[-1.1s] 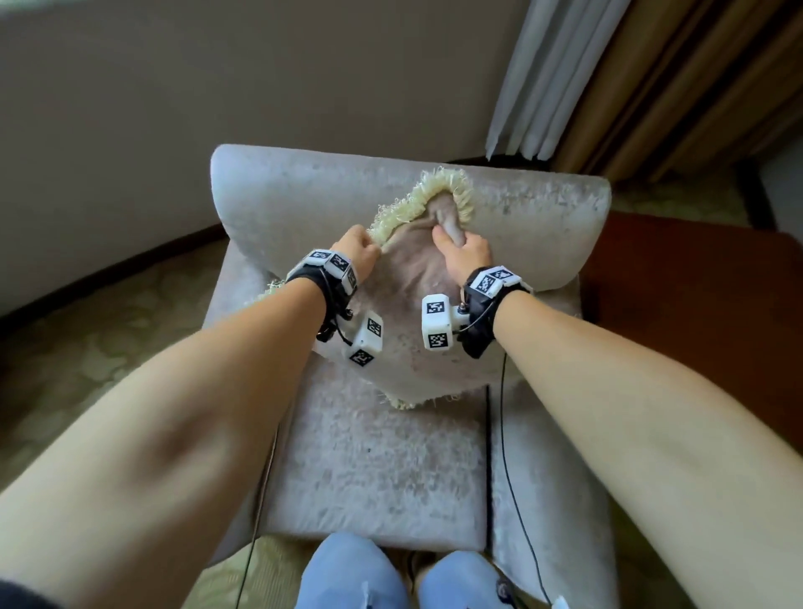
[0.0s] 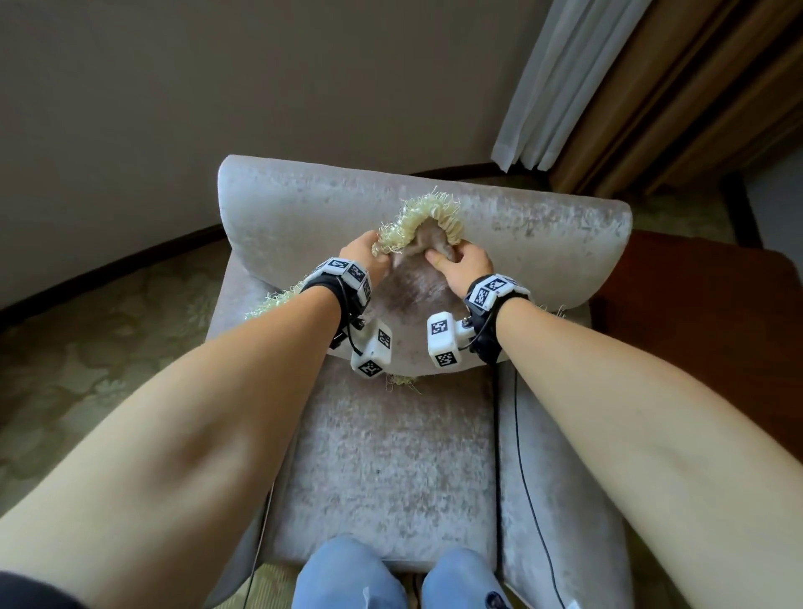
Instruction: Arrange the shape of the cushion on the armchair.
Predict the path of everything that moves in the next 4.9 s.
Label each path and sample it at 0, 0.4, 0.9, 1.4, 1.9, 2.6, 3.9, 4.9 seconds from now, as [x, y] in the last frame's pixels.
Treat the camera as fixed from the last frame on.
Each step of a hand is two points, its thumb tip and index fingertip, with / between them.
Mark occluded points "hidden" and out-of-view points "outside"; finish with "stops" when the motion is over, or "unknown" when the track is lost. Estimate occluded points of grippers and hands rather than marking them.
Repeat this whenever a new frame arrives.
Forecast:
beige velvet cushion with cream fringe: [409, 301] [407, 310] [407, 307] [409, 303] [408, 304] [405, 318] [411, 308] [414, 303]
left hand: [382, 252]/[387, 237] [392, 259]/[380, 244] [381, 243]/[377, 246] [388, 248]/[377, 247] [406, 272]/[381, 245] [392, 269]/[390, 255] [401, 232]/[391, 233] [401, 240]/[397, 234]
right hand: [428, 252]/[436, 255] [424, 264]/[444, 269] [431, 249]/[443, 270] [433, 248]/[447, 268] [414, 250]/[441, 244] [428, 268]/[436, 272] [438, 235]/[448, 251] [433, 241]/[440, 249]

